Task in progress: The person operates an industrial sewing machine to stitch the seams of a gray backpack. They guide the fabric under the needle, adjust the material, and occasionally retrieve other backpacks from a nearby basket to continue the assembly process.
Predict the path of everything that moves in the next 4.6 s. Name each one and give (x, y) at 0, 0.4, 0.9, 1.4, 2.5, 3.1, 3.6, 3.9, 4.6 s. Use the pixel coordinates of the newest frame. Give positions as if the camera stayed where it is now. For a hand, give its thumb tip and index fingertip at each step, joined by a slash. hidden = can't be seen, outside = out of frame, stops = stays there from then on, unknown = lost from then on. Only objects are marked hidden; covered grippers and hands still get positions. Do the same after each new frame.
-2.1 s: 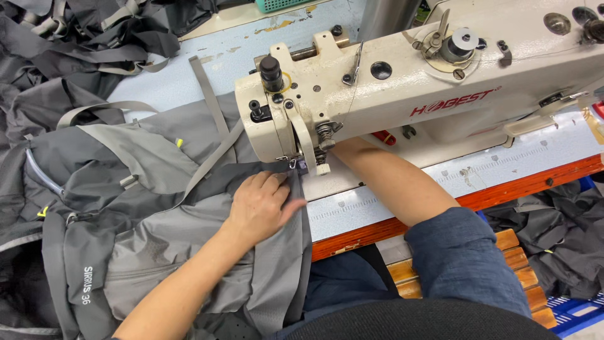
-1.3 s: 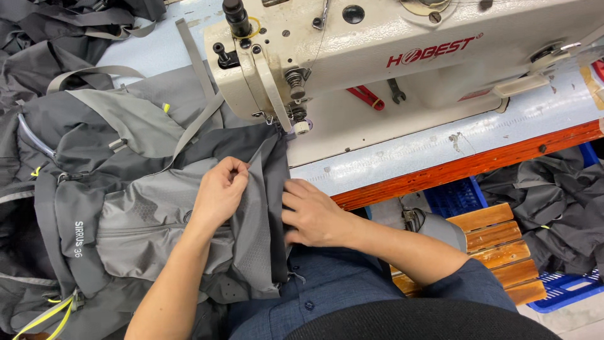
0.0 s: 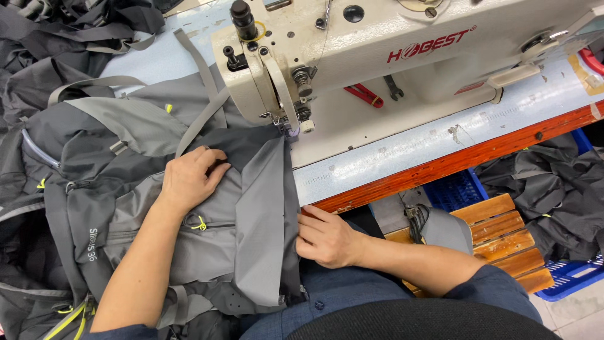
gray Sirrus 36 backpack: (156, 198) (151, 201) (145, 207) (149, 210) (150, 205) (149, 204) (147, 209) (147, 211) (150, 201)
left hand: (227, 161)/(223, 156) (235, 167)/(230, 168) (228, 156)/(214, 134) (234, 159)/(226, 139) (259, 156)/(255, 144) (275, 162)/(279, 149) (282, 171)/(284, 154) (285, 169)/(287, 152) (288, 160)/(291, 147)
right hand: (300, 249)/(297, 240) (299, 228)/(298, 232) (293, 241)/(291, 241) (294, 242)/(292, 241) (294, 237)/(290, 236) (301, 228)/(289, 220) (286, 234)/(271, 226) (295, 237)/(287, 231) (298, 220)/(294, 217)

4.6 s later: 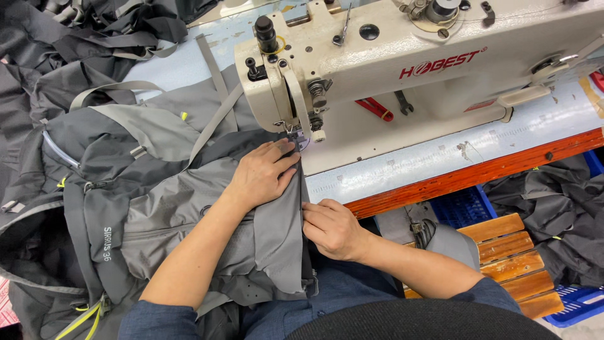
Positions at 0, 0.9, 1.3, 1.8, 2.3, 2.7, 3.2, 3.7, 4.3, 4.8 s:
gray Sirrus 36 backpack: (162, 203) (170, 213) (163, 211) (162, 207) (157, 209) (159, 212) (158, 218) (159, 211) (163, 206) (161, 198)
left hand: (297, 168)/(300, 156) (297, 196)/(292, 161) (238, 178)/(239, 170) (244, 147)/(244, 146) (250, 168)/(231, 144) (258, 180)/(226, 144) (279, 203)/(233, 149) (295, 204)/(297, 193) (297, 191)/(296, 179) (292, 172)/(290, 162)
right hand: (305, 228)/(301, 225) (313, 245)/(300, 239) (305, 262)/(313, 219) (290, 259)/(310, 271) (302, 265)/(312, 252) (301, 265)/(302, 259) (305, 265)/(308, 244) (311, 263)/(316, 268) (311, 257)/(318, 265) (310, 244)/(321, 243)

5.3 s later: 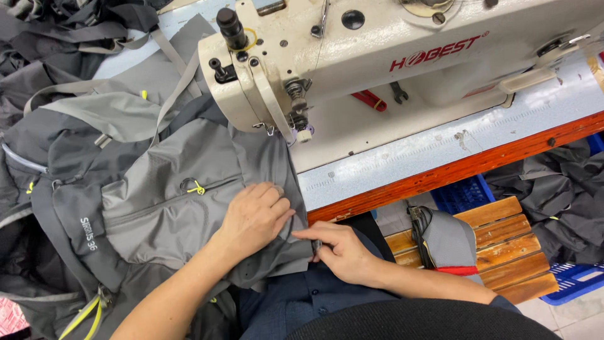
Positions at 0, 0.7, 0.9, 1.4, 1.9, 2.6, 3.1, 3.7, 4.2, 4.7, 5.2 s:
gray Sirrus 36 backpack: (146, 189) (145, 196) (144, 196) (142, 186) (137, 173) (137, 189) (142, 185) stops
left hand: (293, 209)/(281, 208) (291, 215)/(295, 204) (292, 203)/(294, 191) (291, 187)/(293, 179) (282, 165)/(287, 160) (252, 207)/(270, 191) (299, 212)/(302, 205) (291, 216)/(293, 212) (290, 214)/(294, 206) (287, 213)/(291, 208) (296, 213)/(297, 212)
right hand: (320, 244)/(295, 233) (310, 227)/(296, 225) (304, 228)/(296, 224) (302, 209)/(296, 209) (304, 193)/(291, 188) (317, 231)/(301, 236) (314, 239)/(305, 239) (322, 210)/(318, 210) (309, 220)/(304, 209) (304, 205)/(299, 197) (317, 190)/(314, 185)

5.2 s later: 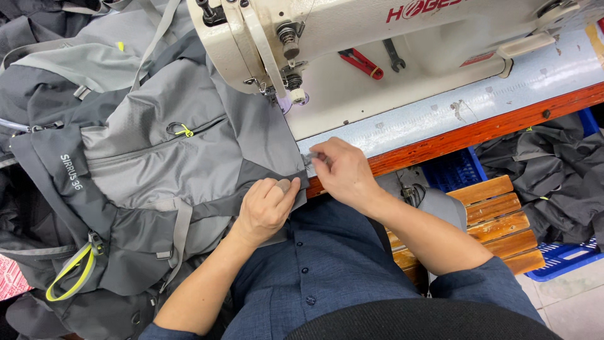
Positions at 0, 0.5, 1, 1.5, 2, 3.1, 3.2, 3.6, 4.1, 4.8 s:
left hand: (294, 184)/(295, 183) (300, 186)/(300, 180) (296, 190)/(299, 186) (283, 176)/(282, 173) (272, 176)/(272, 172) (286, 182)/(292, 179) (285, 186)/(293, 183) (289, 190)/(301, 184) (298, 185)/(301, 177) (296, 186)/(297, 183)
right hand: (315, 163)/(312, 159) (297, 222)/(310, 210) (312, 175)/(309, 171) (298, 177)/(301, 171) (292, 194)/(303, 178) (297, 203)/(286, 189) (298, 201)/(292, 188) (323, 177)/(321, 151) (316, 171)/(307, 168) (317, 177)/(307, 175)

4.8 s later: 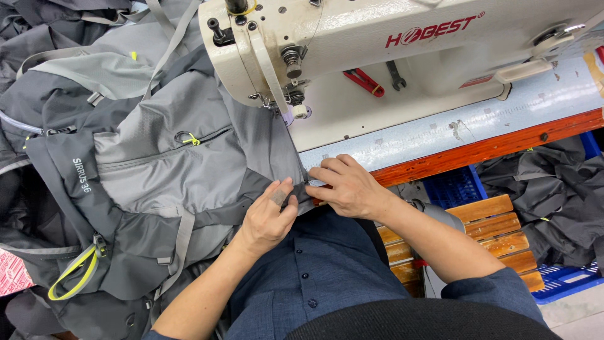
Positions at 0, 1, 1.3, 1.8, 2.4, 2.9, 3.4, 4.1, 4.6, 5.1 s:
gray Sirrus 36 backpack: (144, 156) (145, 156) (145, 156) (145, 155) (143, 155) (142, 152) (143, 148) (163, 150) (174, 149) (145, 163)
left hand: (296, 199)/(296, 196) (296, 199)/(295, 197) (300, 197)/(288, 185) (305, 200)/(302, 183) (301, 197)/(306, 183) (292, 200)/(298, 187) (293, 187)/(299, 176) (287, 165)/(294, 155) (277, 200)/(277, 179) (115, 241)/(26, 255)
right hand: (316, 191)/(306, 189) (308, 195)/(306, 190) (305, 199)/(304, 188) (311, 199)/(308, 187) (310, 191)/(303, 173) (305, 194)/(297, 177) (301, 191)/(299, 169) (315, 162)/(305, 142) (314, 149)/(301, 135) (303, 167)/(289, 157)

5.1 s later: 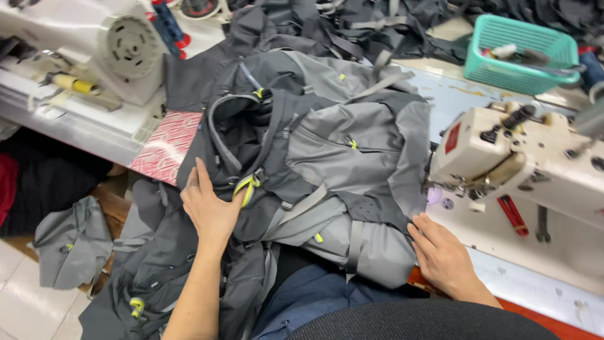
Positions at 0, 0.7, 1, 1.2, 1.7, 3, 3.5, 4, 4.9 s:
gray Sirrus 36 backpack: (311, 156) (319, 140) (320, 142) (324, 143) (324, 143) (335, 128) (334, 127) (332, 129) (328, 132)
left hand: (248, 190)/(200, 159) (241, 147)/(243, 129) (385, 217)/(409, 205) (398, 233)/(408, 227) (404, 240)/(410, 234) (411, 213)/(415, 214) (418, 210)/(421, 211) (413, 204)/(415, 207) (400, 206)/(415, 212)
right hand: (414, 239)/(409, 224) (411, 242)/(408, 227) (410, 241)/(407, 227) (417, 241)/(410, 230) (432, 238)/(413, 231) (438, 211)/(443, 215) (422, 214)/(431, 205) (573, 252)/(590, 254) outside

